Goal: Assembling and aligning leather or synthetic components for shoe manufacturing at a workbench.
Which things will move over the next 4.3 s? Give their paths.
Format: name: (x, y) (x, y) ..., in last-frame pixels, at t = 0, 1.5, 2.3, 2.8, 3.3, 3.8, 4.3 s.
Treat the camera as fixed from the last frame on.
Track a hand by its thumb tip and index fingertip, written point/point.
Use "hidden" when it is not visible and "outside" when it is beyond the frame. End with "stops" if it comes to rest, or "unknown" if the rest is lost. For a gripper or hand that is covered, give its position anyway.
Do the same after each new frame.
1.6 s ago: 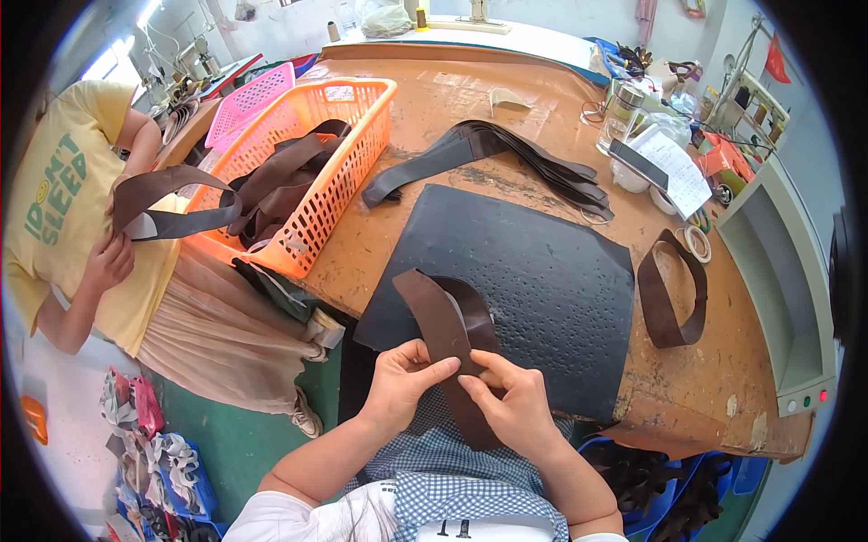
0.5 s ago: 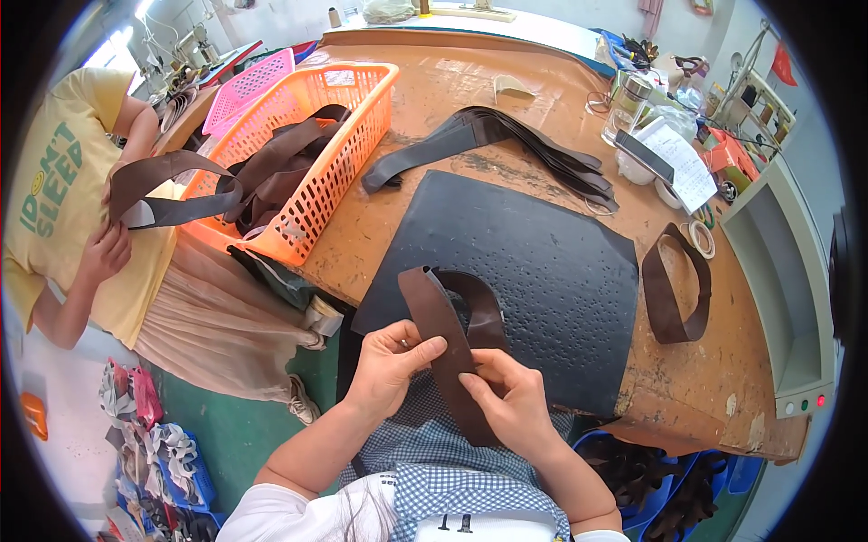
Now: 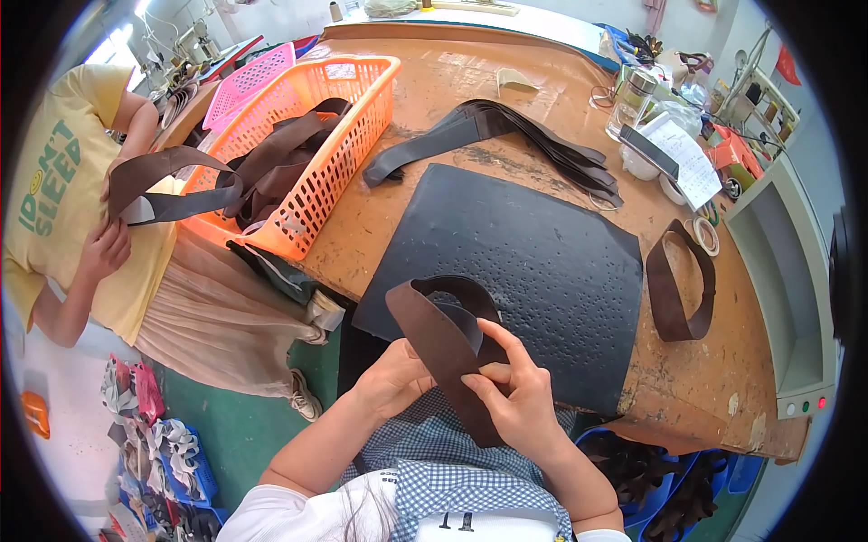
brown leather strip loop with dark lining: (445, 350) (445, 339) (453, 345) (455, 349) (459, 350) (462, 359) (463, 375)
left hand: (439, 352)/(456, 339) (448, 352)/(449, 337) (438, 335)/(440, 327) (441, 340)/(442, 332) (440, 332)/(436, 334) (444, 338)/(441, 334) (450, 345)/(448, 342)
right hand: (471, 378)/(485, 322) (468, 380)/(475, 362) (473, 370)/(475, 373) (468, 367)/(469, 370) (469, 370)/(471, 377) (470, 366)/(472, 370) (468, 362)/(469, 366)

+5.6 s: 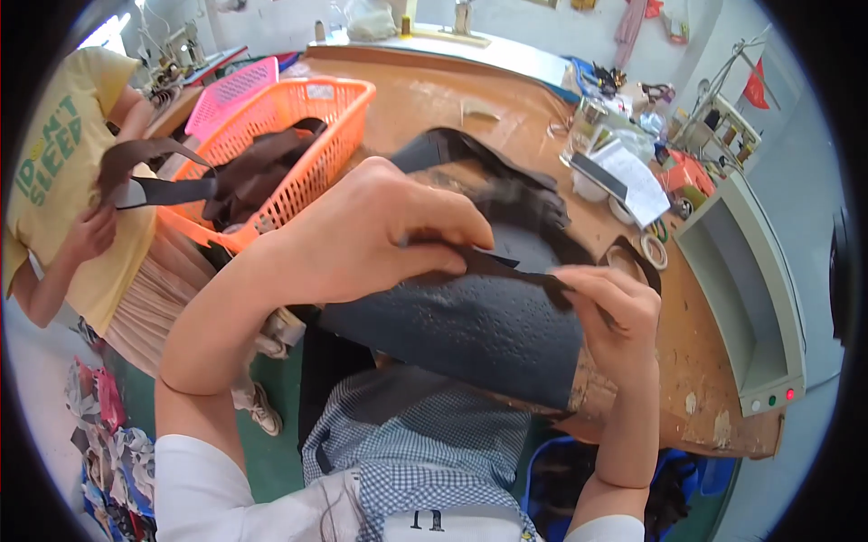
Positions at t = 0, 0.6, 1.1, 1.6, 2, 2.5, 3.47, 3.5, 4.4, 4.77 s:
brown leather strip loop with dark lining: (515, 274) (526, 343) (512, 370) (501, 377) (463, 399) (453, 406) (488, 383) (489, 386) (453, 388) (445, 391)
left hand: (451, 275)/(479, 243) (438, 374)/(454, 352) (439, 375)/(447, 361) (442, 384)/(448, 368) (453, 381)/(455, 356) (450, 382)/(456, 367) (450, 381)/(461, 357) (451, 379)/(460, 354) (449, 365)/(447, 361) (439, 364)/(436, 357)
right hand: (563, 301)/(559, 281) (502, 380)/(486, 357) (486, 379)/(482, 351) (500, 354)/(505, 336) (477, 372)/(480, 355) (482, 369)/(487, 356) (485, 378)/(486, 349) (486, 381)/(485, 349) (468, 385)/(470, 358) (452, 392)/(459, 356)

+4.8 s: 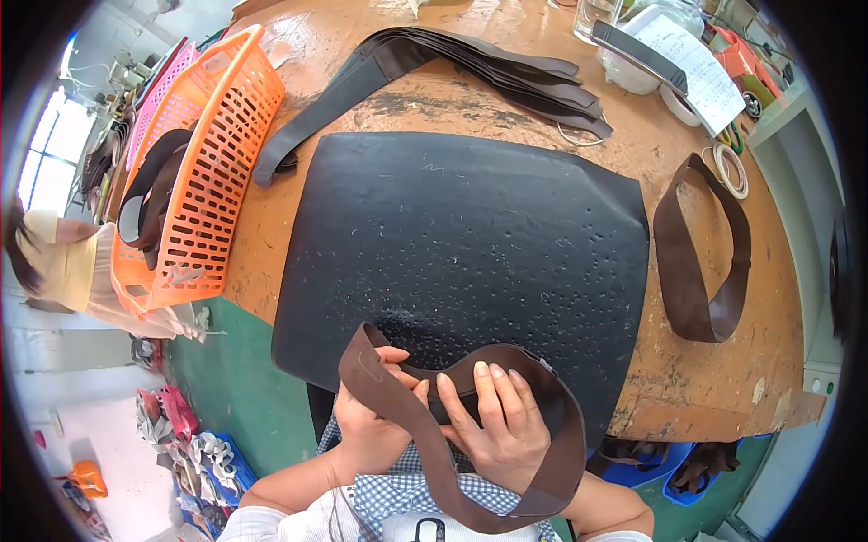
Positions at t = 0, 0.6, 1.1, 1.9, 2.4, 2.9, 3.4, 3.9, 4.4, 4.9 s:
brown leather strip loop with dark lining: (429, 431) (415, 413) (451, 386) (452, 385) (447, 391) (461, 389) (468, 389) stops
left hand: (423, 389)/(415, 386) (369, 353)/(345, 292) (427, 396)/(431, 384) (439, 422)/(450, 407) (413, 378)/(403, 372) (437, 402)/(433, 392) (442, 394)/(446, 391) (442, 406)/(452, 395) (444, 408)/(456, 397) (447, 406)/(462, 393)
right hand: (441, 426)/(446, 380) (452, 416)/(442, 374) (470, 421)/(467, 389) (480, 410)/(468, 401) (488, 427)/(473, 412) (485, 428)/(470, 407) (485, 431)/(469, 409) (485, 430)/(469, 410) (486, 427)/(473, 410) (493, 426)/(484, 413)

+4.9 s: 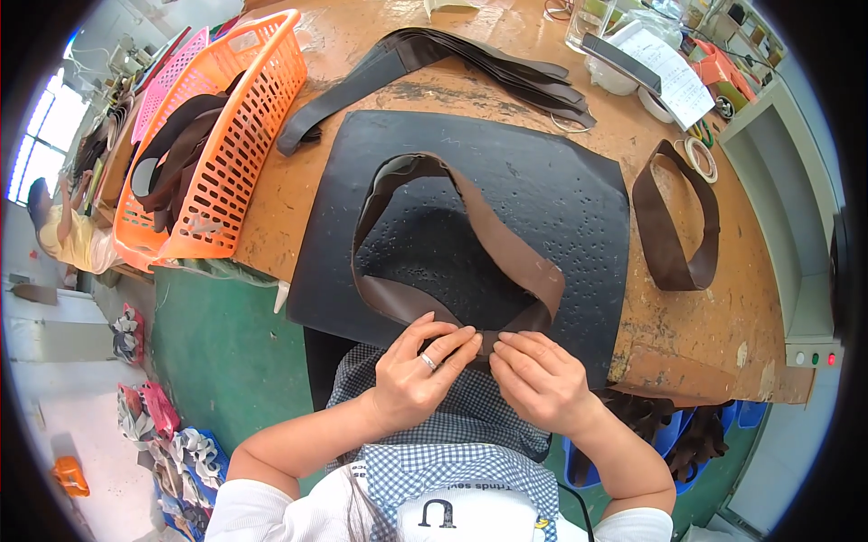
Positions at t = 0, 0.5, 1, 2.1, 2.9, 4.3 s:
brown leather strip loop with dark lining: (486, 339) (487, 339) (488, 339) (486, 337) (489, 344) (469, 277)
right hand: (504, 374)/(497, 358) (509, 368)/(498, 353) (508, 365)/(501, 352) (511, 364)/(497, 343) (514, 347)/(515, 329) (472, 364)/(495, 361)

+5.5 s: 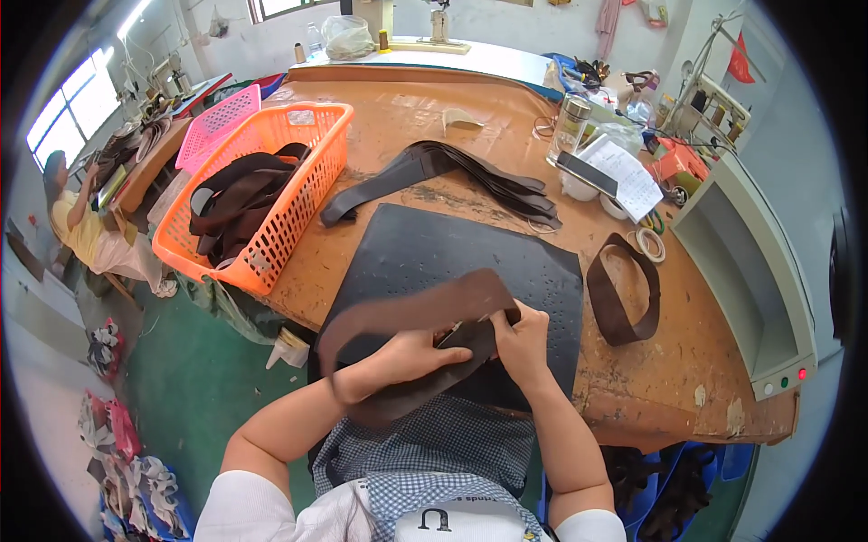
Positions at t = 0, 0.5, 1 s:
brown leather strip loop with dark lining: (434, 309) (479, 345) (485, 323)
left hand: (464, 355)/(461, 339) (466, 342)/(461, 352) (473, 355)/(474, 357)
right hand: (493, 300)/(488, 308) (485, 310)/(485, 330) (481, 314)/(480, 330)

